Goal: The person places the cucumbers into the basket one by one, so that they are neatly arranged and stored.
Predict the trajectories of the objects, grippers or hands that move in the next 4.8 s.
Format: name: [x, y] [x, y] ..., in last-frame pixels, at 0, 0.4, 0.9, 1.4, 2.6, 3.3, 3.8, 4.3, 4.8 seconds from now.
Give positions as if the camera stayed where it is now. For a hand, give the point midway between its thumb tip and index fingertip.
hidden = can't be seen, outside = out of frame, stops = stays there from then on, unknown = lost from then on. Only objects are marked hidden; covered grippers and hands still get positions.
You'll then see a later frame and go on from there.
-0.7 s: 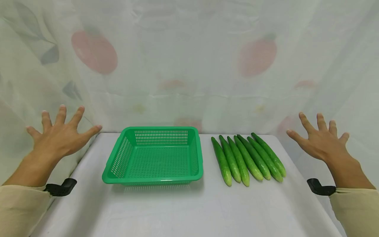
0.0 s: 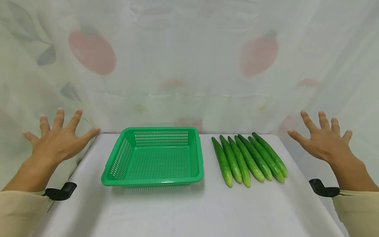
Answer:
left hand: [82, 120] [84, 123] [95, 136] [106, 149] [118, 166] [117, 171] [116, 173] stops

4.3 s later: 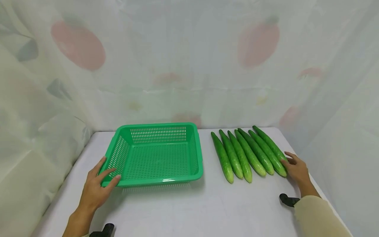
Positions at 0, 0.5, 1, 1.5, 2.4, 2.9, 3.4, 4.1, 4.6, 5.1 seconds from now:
green cucumber: [272, 145] [275, 147] [280, 147] [282, 139] [263, 130] [249, 126] [233, 124] [208, 122] [190, 123] [177, 123]
right hand: [281, 156] [288, 156] [295, 157] [299, 149] [287, 136] [276, 131] [259, 127] [232, 123] [213, 121] [199, 120]

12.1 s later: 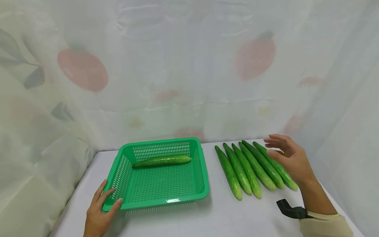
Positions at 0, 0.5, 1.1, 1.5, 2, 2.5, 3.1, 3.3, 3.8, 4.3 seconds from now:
green cucumber: [278, 165] [278, 165] [278, 165] [278, 165] [278, 165] [275, 163] [277, 150] [274, 143] [258, 136] [237, 133]
right hand: [267, 145] [281, 146] [285, 155] [283, 161] [279, 165] [278, 167] [285, 157] [283, 152] [271, 144] [253, 139]

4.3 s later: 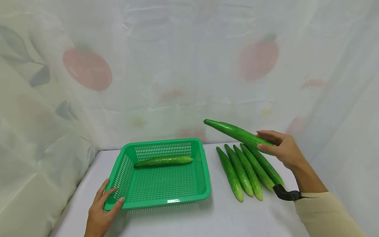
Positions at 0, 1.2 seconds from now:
green cucumber: [240, 134] [180, 143]
right hand: [255, 140] [195, 143]

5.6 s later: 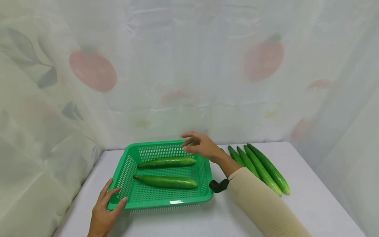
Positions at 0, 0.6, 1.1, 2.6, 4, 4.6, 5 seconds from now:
right hand: [178, 143] [198, 140] [223, 140] [282, 156] [275, 171] [274, 172] [277, 172]

